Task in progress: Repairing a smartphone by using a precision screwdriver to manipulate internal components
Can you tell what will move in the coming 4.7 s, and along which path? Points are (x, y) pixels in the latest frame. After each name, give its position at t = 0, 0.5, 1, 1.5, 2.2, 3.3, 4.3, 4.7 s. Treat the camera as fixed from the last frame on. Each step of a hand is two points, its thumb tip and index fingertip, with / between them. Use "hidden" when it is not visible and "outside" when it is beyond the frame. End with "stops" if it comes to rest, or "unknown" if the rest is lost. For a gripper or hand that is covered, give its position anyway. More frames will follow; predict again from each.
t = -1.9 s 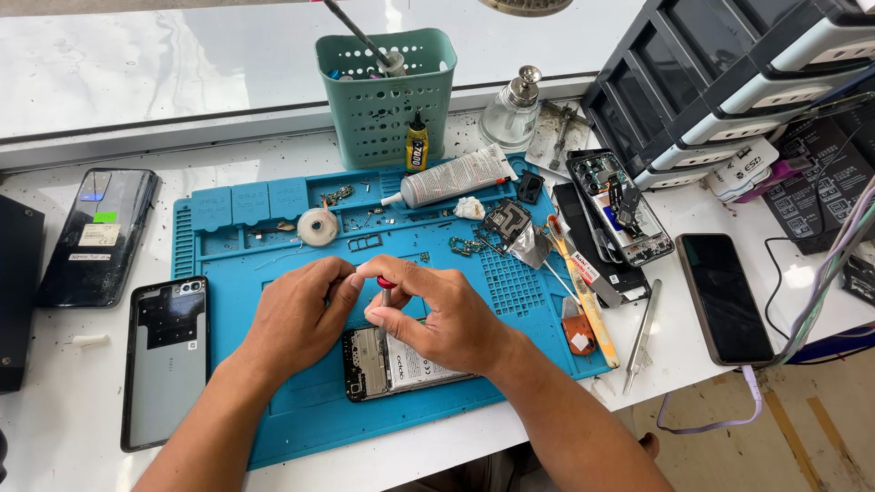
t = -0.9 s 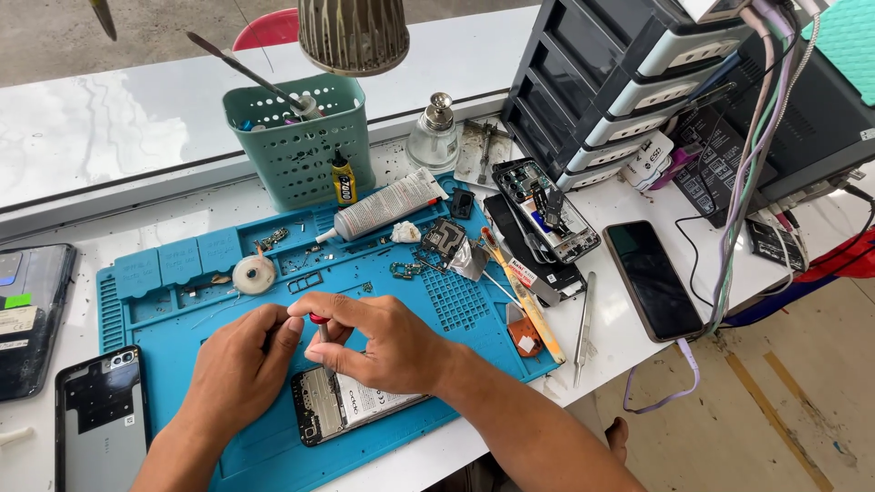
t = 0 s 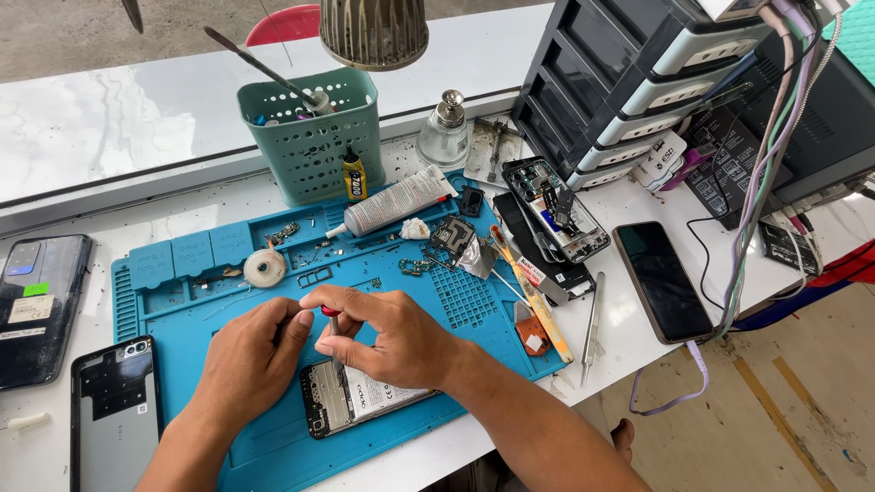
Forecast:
silver precision screwdriver with red cap: (335, 325) (334, 325) (336, 330) (331, 335) (326, 346) stops
right hand: (322, 347)/(304, 301) (323, 347)/(305, 301) (324, 347)/(302, 302) (326, 344)/(306, 298) (332, 355)/(297, 314) (325, 364)/(286, 320) stops

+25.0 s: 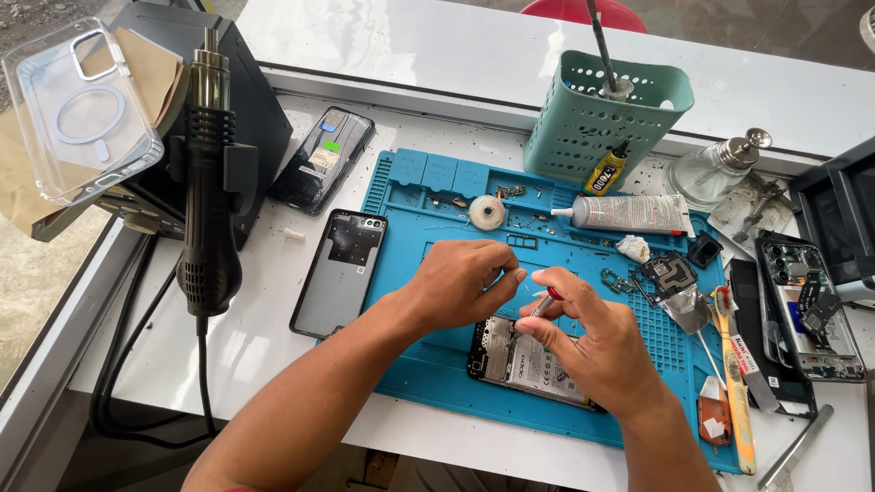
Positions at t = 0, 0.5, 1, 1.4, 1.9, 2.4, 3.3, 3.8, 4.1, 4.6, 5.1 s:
silver precision screwdriver with red cap: (541, 307) (535, 309) (527, 317) (533, 310) (549, 298) (590, 273) (589, 273) (591, 275) (597, 274) (604, 275) (625, 275)
left hand: (522, 274)/(508, 278) (520, 273)/(505, 280) (522, 275)/(507, 280) (520, 275)/(506, 281) (524, 281)/(509, 288) (536, 310)/(538, 298) (530, 284)/(527, 299) (527, 283)/(529, 289) (529, 287)/(537, 291) stops
right hand: (521, 333)/(534, 276) (522, 332)/(527, 276) (511, 341)/(518, 288) (519, 329)/(524, 274) (527, 316)/(548, 257) (569, 278)/(622, 230) (564, 278)/(622, 232) (568, 278)/(623, 233) (571, 279)/(629, 235) (577, 278)/(642, 240) (603, 273)/(681, 241)

